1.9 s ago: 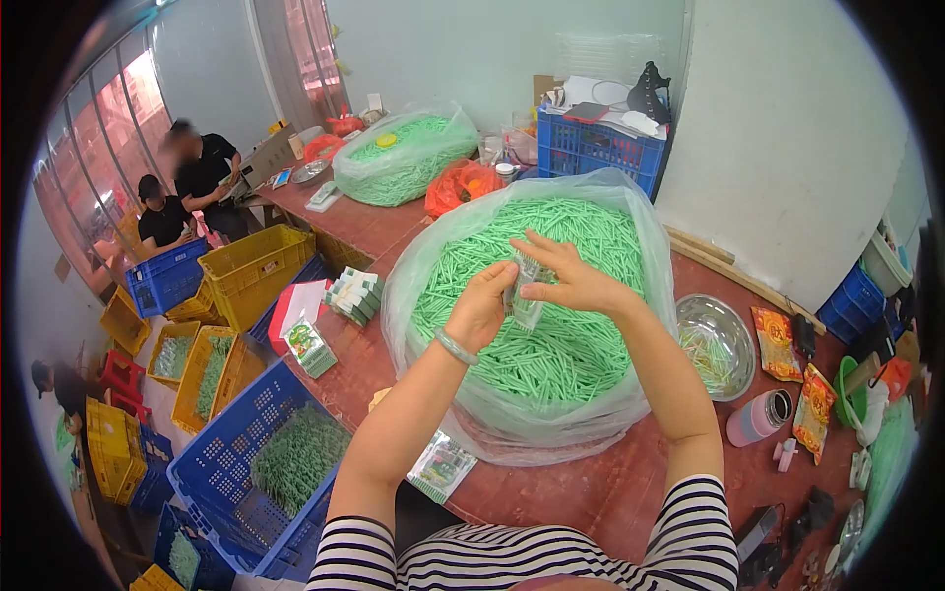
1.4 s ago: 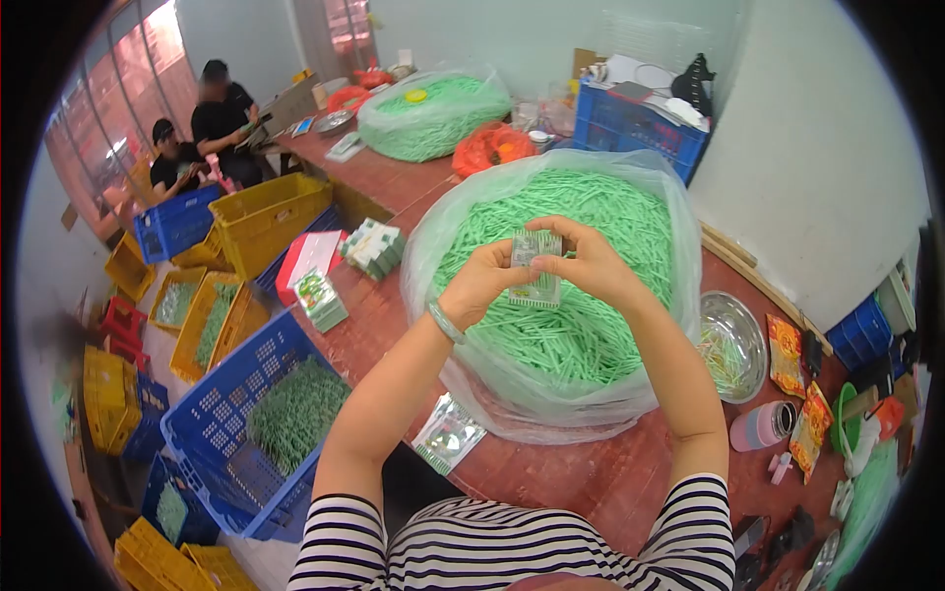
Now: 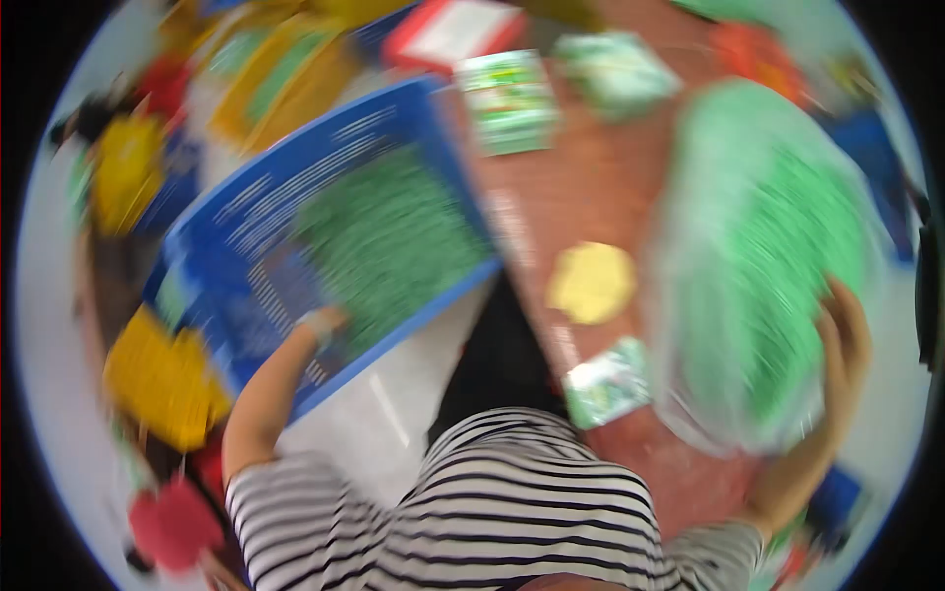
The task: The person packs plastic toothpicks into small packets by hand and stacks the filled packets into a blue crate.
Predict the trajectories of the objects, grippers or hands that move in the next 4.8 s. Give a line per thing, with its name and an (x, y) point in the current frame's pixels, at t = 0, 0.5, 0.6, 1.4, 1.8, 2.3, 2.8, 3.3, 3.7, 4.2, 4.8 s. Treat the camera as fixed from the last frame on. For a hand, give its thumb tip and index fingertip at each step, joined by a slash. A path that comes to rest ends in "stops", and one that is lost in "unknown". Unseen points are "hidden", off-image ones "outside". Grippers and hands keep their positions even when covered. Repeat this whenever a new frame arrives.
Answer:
small clear and green packet: (607, 383) (607, 383) (607, 383) (607, 383) (613, 382) (615, 371) (712, 385) (781, 367) (784, 353) (798, 357) (804, 345)
bunch of green plastic toothpicks: hidden hidden hidden hidden hidden (807, 315) (858, 329) (850, 323) (826, 327) (876, 368) (883, 391)
left hand: (344, 317)/(343, 319) (610, 397)/(605, 379) (618, 404)/(613, 380) (626, 393)/(622, 380) (615, 386)/(613, 377) (619, 382)/(628, 372) (735, 392)/(745, 381) (805, 374)/(810, 367) (809, 362)/(812, 353) (817, 369)/(810, 368) (823, 355)/(818, 351)
right hand: (831, 317)/(834, 284) (825, 350)/(828, 336) (820, 350)/(825, 331) (797, 343)/(804, 317) (798, 337)/(805, 315) (806, 336)/(811, 309) (846, 335)/(846, 324) (839, 332)/(840, 320) (819, 327)/(827, 313) (866, 363)/(867, 352) (878, 383)/(879, 372)

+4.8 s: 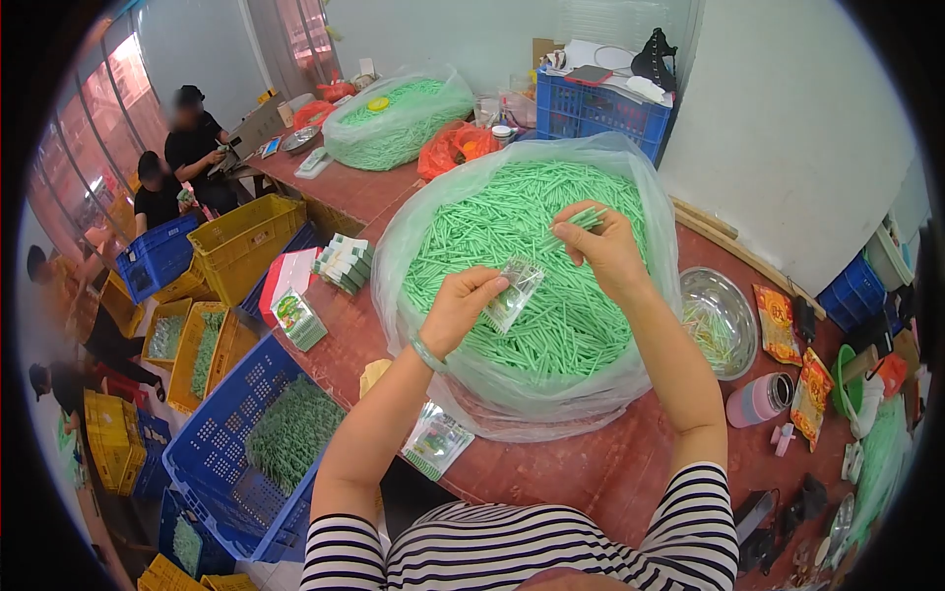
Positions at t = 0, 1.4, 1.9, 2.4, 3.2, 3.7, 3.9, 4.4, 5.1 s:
small clear and green packet: (511, 294) (519, 274) (501, 272) (292, 393) hidden hidden hidden hidden hidden
left hand: (504, 284)/(512, 285) (506, 242)/(520, 244) (486, 250)/(498, 246) (291, 390)/(291, 381) (303, 506)/(309, 512) (283, 438)/(282, 438) (368, 424)/(364, 419) (435, 442)/(418, 427) (418, 434)/(413, 432)
right hand: (556, 229)/(557, 223) (519, 276)/(517, 221) (518, 250)/(503, 226) (396, 340)/(356, 319) (462, 266)/(458, 246) (561, 264)/(552, 257) (547, 276)/(542, 270) (532, 291)/(508, 274) (520, 303)/(516, 277)

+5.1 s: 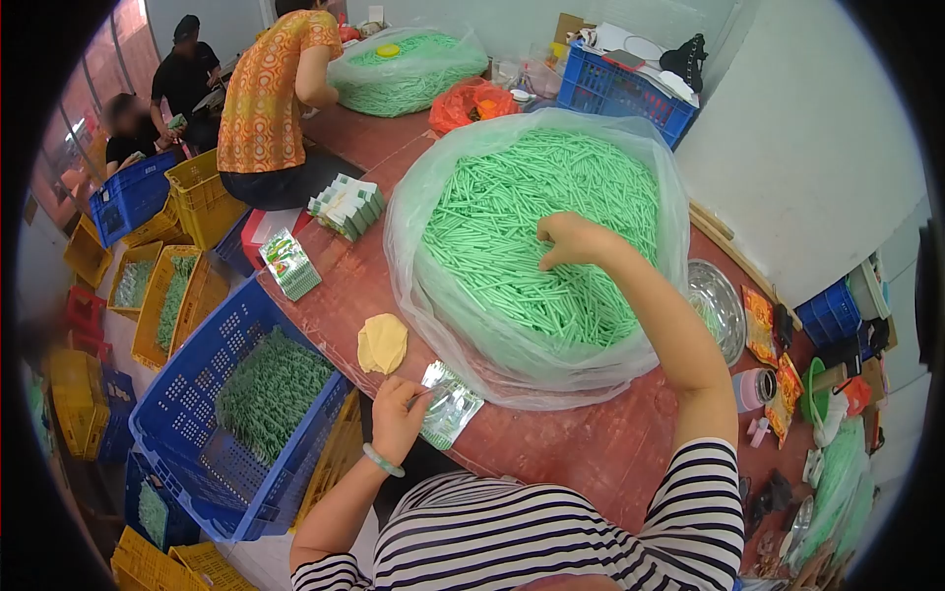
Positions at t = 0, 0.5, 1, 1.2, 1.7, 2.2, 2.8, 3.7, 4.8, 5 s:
small clear and green packet: (449, 405) (422, 399) (462, 397) (485, 375) (526, 337) (578, 256) (575, 264) (580, 228) (234, 393) hidden
bunch of green plastic toothpicks: hidden (549, 235) (596, 231) (601, 226) (589, 244) (616, 223) (627, 220) hidden hidden hidden
left hand: (427, 399)/(422, 396) (410, 394)/(414, 388) (459, 379)/(468, 369) (482, 368)/(492, 357) (525, 327)/(532, 317) (576, 244)/(576, 241) (570, 254)/(572, 261) (568, 200)/(581, 205) (229, 398)/(230, 388) (247, 442)/(248, 439)
right hand: (546, 267)/(542, 241) (559, 254)/(548, 239) (585, 245)/(586, 235) (584, 236)/(588, 227) (579, 249)/(581, 241) (605, 230)/(603, 222) (621, 214)/(617, 208) (589, 233)/(587, 171) (450, 293)/(406, 261) (465, 257)/(433, 231)

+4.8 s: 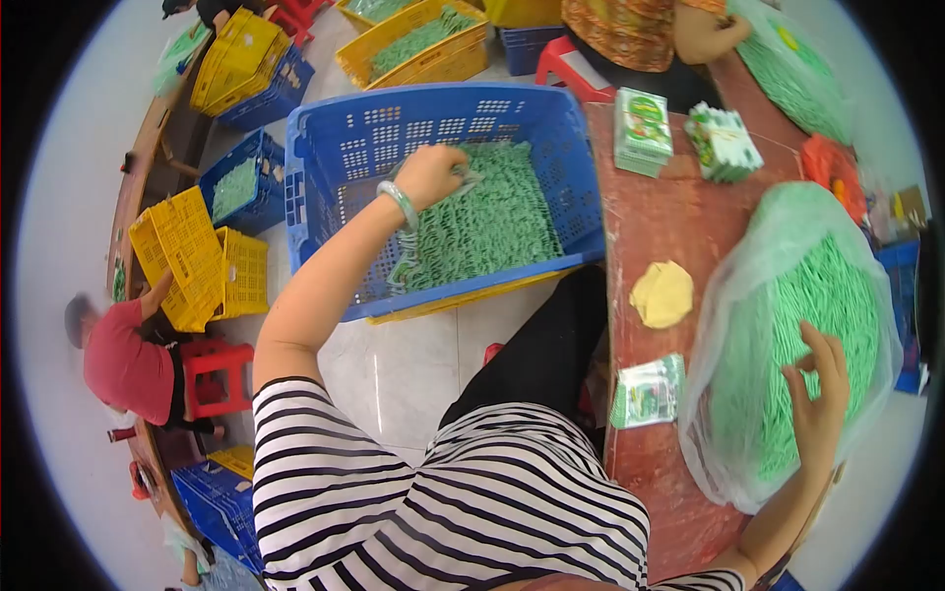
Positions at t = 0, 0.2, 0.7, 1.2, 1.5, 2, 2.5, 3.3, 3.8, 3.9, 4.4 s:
small clear and green packet: (648, 392) (648, 392) (648, 392) (648, 392) (648, 392) (648, 392) (654, 399) (708, 425) (776, 418) (789, 415) (805, 417)
bunch of green plastic toothpicks: hidden hidden hidden hidden hidden hidden hidden (834, 402) (850, 424) (860, 432) (860, 440)
left hand: (458, 183)/(465, 172) (413, 221)/(415, 218) (424, 268)/(410, 266) (449, 239)/(440, 228) (653, 363)/(651, 348) (655, 396)/(658, 378) (660, 387)/(660, 380) (731, 431)/(740, 426) (798, 415)/(798, 413) (808, 412)/(804, 412) (824, 413)/(820, 412)
right hand: (792, 378)/(807, 326) (814, 358)/(821, 313) (821, 364)/(829, 327) (840, 398)/(848, 382) (814, 392)/(828, 366) (807, 390)/(817, 365) (808, 390)/(813, 378) (824, 402)/(827, 394) (846, 415)/(846, 410) (856, 422)/(855, 415) (856, 438)/(860, 425)

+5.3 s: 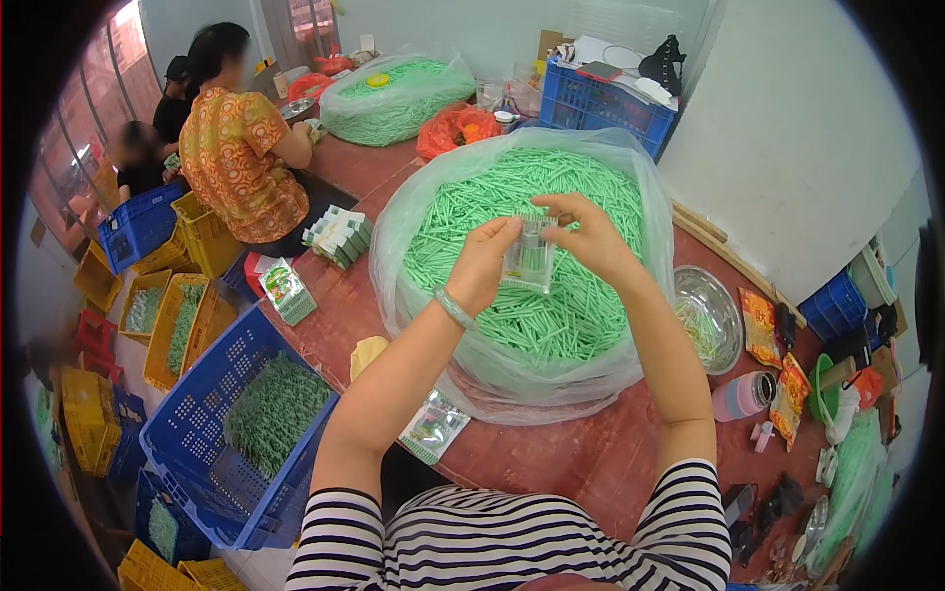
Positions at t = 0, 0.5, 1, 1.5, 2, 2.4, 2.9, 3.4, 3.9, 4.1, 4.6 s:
small clear and green packet: (529, 253) (485, 255) (413, 284) (426, 310) (449, 334) (442, 336) (244, 416) hidden hidden hidden hidden
left hand: (524, 224)/(537, 225) (487, 272)/(494, 250) (413, 310)/(423, 291) (418, 346)/(418, 333) (448, 369)/(452, 353) (441, 355)/(450, 333) (240, 427)/(239, 419) (282, 497)/(278, 493) (287, 496)/(287, 498) (293, 500)/(292, 502) (264, 454)/(259, 456)
right hand: (542, 237)/(535, 204) (485, 235)/(480, 212) (411, 290)/(404, 270) (423, 314)/(421, 309) (454, 344)/(444, 334) (498, 272)/(488, 270) (543, 231)/(534, 225) (563, 220)/(560, 215) (570, 228)/(566, 222) (556, 230)/(555, 224) (520, 259)/(515, 248)

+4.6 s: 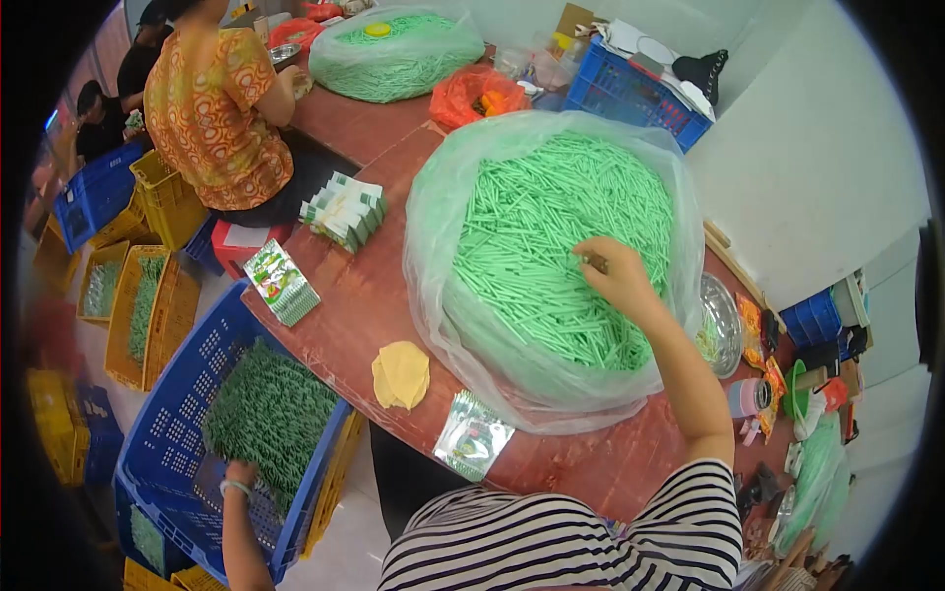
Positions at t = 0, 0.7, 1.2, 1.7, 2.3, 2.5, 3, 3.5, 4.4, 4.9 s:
small clear and green packet: (472, 436) (472, 436) (472, 436) (472, 436) (477, 433) (478, 434) (471, 438) (446, 429) (550, 389) (590, 320)
bunch of green plastic toothpicks: hidden hidden hidden hidden hidden hidden hidden (609, 254) (645, 249) (688, 261)
left hand: (254, 464)/(248, 465) (466, 435)/(450, 425) (480, 435)/(456, 427) (480, 438)/(457, 428) (464, 432)/(458, 423) (463, 430)/(459, 419) (460, 437)/(456, 427) (438, 425)/(448, 407) (565, 384)/(570, 370) (601, 310)/(598, 317)
right hand: (587, 267)/(581, 253) (641, 264)/(637, 258) (586, 271)/(594, 242) (592, 266)/(590, 246) (592, 273)/(583, 254) (590, 281)/(584, 259) (595, 283)/(582, 259) (604, 265)/(608, 264) (629, 260)/(629, 255) (673, 265)/(668, 256)

